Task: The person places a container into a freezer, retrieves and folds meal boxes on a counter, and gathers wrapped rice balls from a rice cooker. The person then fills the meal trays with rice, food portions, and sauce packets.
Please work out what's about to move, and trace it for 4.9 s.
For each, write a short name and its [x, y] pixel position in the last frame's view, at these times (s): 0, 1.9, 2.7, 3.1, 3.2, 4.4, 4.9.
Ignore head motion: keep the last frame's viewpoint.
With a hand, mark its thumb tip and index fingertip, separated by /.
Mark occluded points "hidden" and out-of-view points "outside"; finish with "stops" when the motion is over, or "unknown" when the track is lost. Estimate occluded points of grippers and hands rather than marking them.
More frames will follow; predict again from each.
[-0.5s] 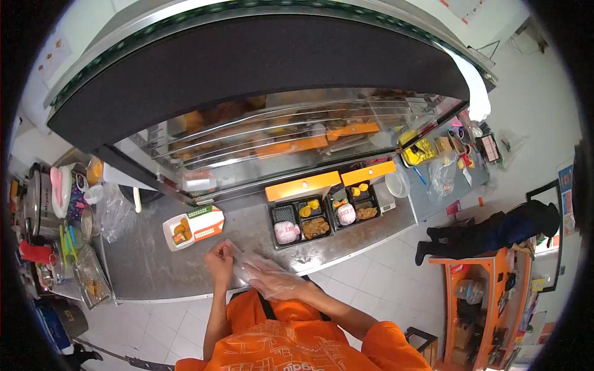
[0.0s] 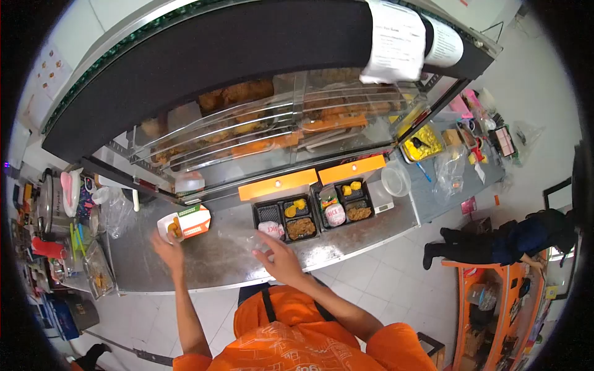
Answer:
white and orange paper box of nuggets: [185, 224] [228, 238] [235, 231] stops
clear plastic glove: [243, 244] hidden [202, 211] stops
clear packet of sauce sachets: hidden hidden [462, 148] [462, 148] [462, 148] [481, 173] [346, 229]
left hand: [169, 234]/[157, 232] [208, 232]/[189, 226] [238, 243]/[224, 251] [275, 243]/[271, 249] [276, 242]/[273, 249] [411, 206]/[405, 204] [338, 236]/[333, 232]
right hand: [256, 254]/[260, 235] [440, 162]/[437, 160] [419, 195]/[416, 194] [437, 224]/[435, 221] [439, 219]/[437, 216] [474, 172]/[476, 168] [357, 231]/[351, 213]

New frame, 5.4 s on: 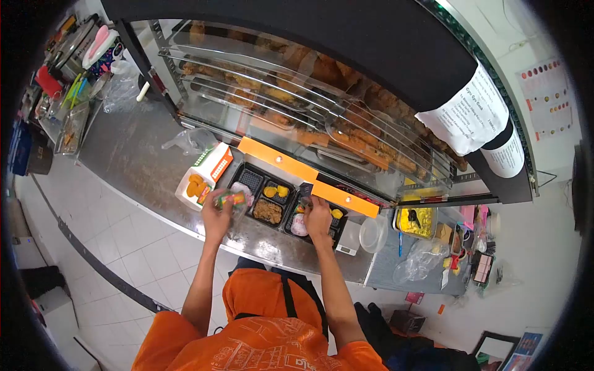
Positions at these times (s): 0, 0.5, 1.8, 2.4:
clear packet of sauce sachets: [232, 199] [253, 179] [254, 186] [254, 186]
left hand: [231, 197]/[226, 191] [249, 176]/[248, 165] [226, 205]/[221, 195] [236, 214]/[230, 202]
right hand: [308, 207]/[311, 197] [313, 212]/[312, 207] [317, 231]/[319, 227] [289, 269]/[289, 264]

